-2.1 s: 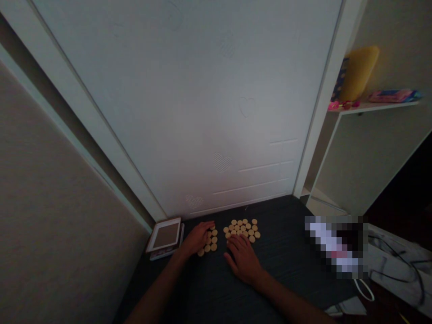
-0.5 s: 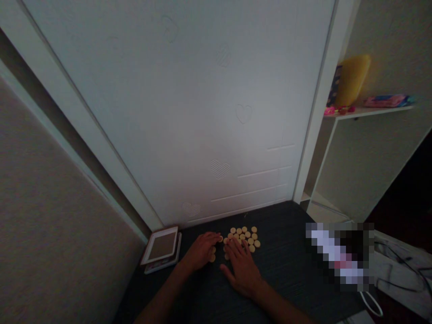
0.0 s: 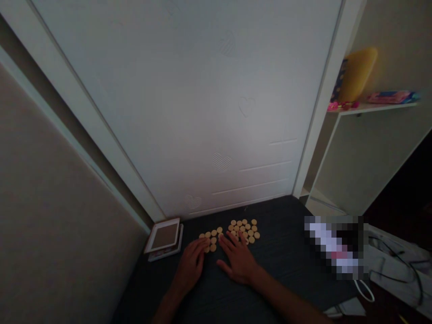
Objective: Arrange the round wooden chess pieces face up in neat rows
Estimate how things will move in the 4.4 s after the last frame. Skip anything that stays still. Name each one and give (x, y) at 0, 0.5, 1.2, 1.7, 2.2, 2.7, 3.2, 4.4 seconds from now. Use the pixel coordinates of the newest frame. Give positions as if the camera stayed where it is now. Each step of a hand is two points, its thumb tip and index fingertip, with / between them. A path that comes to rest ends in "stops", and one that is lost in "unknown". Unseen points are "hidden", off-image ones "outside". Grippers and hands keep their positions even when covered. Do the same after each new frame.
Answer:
round wooden chess piece with red character: hidden hidden hidden hidden hidden (233, 250) (231, 244) (216, 265)
left hand: (203, 253)/(210, 244) (196, 252)/(201, 244) (198, 260)/(201, 254) (199, 259)/(201, 254) (202, 260)/(202, 252) (222, 236)/(224, 228) (230, 245)/(232, 234) (215, 271)/(218, 267)
right hand: (219, 264)/(218, 240) (219, 261)/(217, 244) (224, 270)/(221, 257) (221, 273)/(218, 254) (229, 265)/(226, 253) (247, 266)/(241, 251) (242, 261)/(237, 243) (234, 254)/(231, 225)

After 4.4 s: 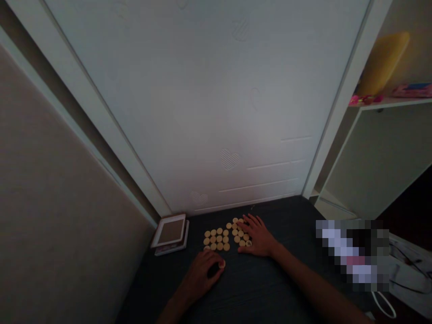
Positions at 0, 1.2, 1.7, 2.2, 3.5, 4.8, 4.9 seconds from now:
round wooden chess piece with red character: (221, 265) (221, 264) (227, 273) hidden (251, 242) (243, 249) (244, 249)
left hand: (221, 271)/(224, 268) (221, 239)/(224, 226) (226, 277)/(232, 273) (225, 267)/(229, 264) (244, 244)/(246, 239) (242, 245)/(246, 255) (241, 245)/(246, 255)
right hand: (240, 255)/(237, 224) (237, 240)/(237, 220) (259, 271)/(253, 255) (242, 268)/(234, 262) (250, 245)/(248, 238) (243, 257)/(240, 246) (243, 256)/(240, 246)

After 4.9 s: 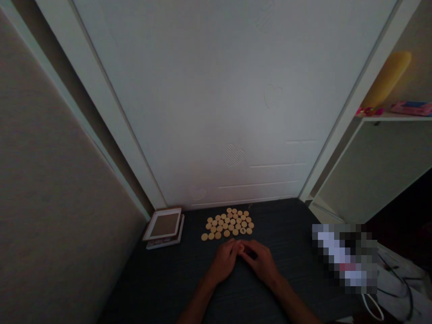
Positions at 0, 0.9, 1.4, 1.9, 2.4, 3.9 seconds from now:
round wooden chess piece with red character: (242, 248) (243, 242) (246, 243) (244, 245) (244, 242) (258, 235)
left hand: (240, 243)/(244, 253) (244, 245)/(245, 240) (245, 252)/(247, 243) (245, 249)/(247, 243) stops
right hand: (241, 254)/(238, 244) (245, 244)/(243, 238) (245, 244)/(243, 243) (246, 244)/(241, 244) (247, 243)/(244, 238) (259, 232)/(257, 231)

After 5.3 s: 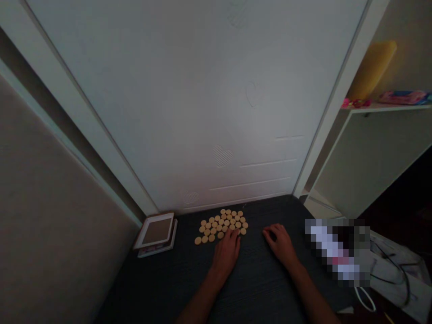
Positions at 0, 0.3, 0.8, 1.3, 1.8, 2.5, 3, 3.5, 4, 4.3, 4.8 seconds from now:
round wooden chess piece with dark character: (238, 232) (236, 243) (228, 252) (230, 249) (230, 247) (230, 245) (233, 247) (232, 247) (233, 246) (234, 247) (231, 251)
left hand: (237, 239)/(240, 231) (236, 249)/(240, 246) (231, 256)/(233, 247) (230, 253)/(234, 248) (230, 250)/(231, 247) (230, 250)/(233, 242) (231, 253)/(234, 249) (232, 252)/(234, 247) (232, 251)/(235, 245) (233, 255)/(235, 247) (234, 255)/(235, 249)
right hand: (264, 233)/(263, 232) (266, 232)/(264, 228) (234, 249)/(231, 249) (232, 251)/(231, 249) (233, 249)/(230, 243) (232, 250)/(230, 243) (232, 249)/(234, 248) (234, 248)/(232, 247) (233, 251)/(231, 243) (232, 252)/(231, 245) (233, 249)/(229, 250)

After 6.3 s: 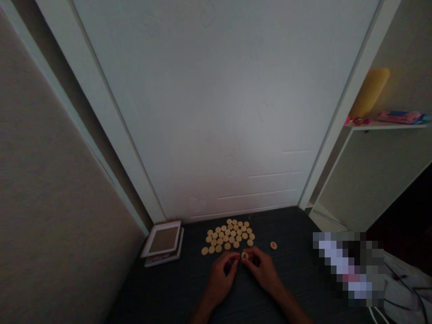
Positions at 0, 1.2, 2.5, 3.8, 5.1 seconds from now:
round wooden chess piece with dark character: (244, 257) (266, 246) stops
round wooden chess piece with dark character: (250, 242) (250, 242) (249, 242) (240, 255) (241, 257)
right hand: (243, 259)/(243, 255) (268, 247)/(265, 243) (251, 255)/(246, 247) (243, 259)/(241, 256) (245, 257)/(244, 255)

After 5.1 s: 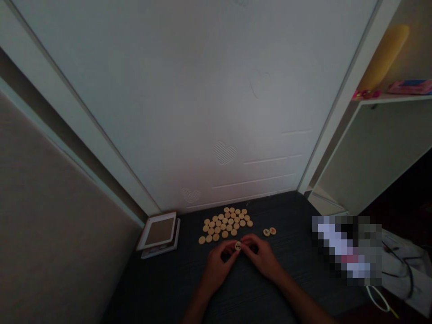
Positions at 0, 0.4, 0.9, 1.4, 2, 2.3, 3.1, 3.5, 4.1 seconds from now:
round wooden chess piece with dark character: (238, 245) (239, 250) (238, 245) (240, 247) (238, 249) (238, 247) (240, 248) (241, 247) (249, 240)
right hand: (242, 246)/(240, 243) (242, 248)/(238, 248) (241, 247)/(239, 243) (239, 249)/(240, 246) (241, 247)/(239, 248) (239, 249)/(237, 246) (243, 244)/(240, 248) (242, 245)/(241, 245) (250, 238)/(249, 241)

